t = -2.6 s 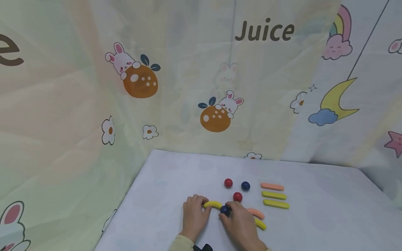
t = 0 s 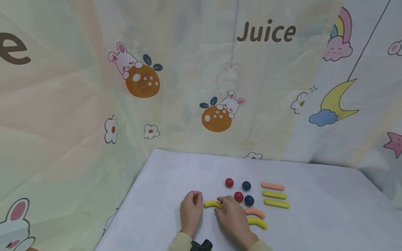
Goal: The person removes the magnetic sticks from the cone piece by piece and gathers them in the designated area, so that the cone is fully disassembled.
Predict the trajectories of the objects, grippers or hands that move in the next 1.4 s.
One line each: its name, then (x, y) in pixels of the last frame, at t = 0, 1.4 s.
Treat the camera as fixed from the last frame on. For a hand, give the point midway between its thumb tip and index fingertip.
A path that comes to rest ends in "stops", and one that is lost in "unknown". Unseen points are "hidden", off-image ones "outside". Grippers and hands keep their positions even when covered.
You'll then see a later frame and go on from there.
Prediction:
curved yellow magnetic stick: (213, 204) (258, 234)
right hand: (217, 206) (263, 239)

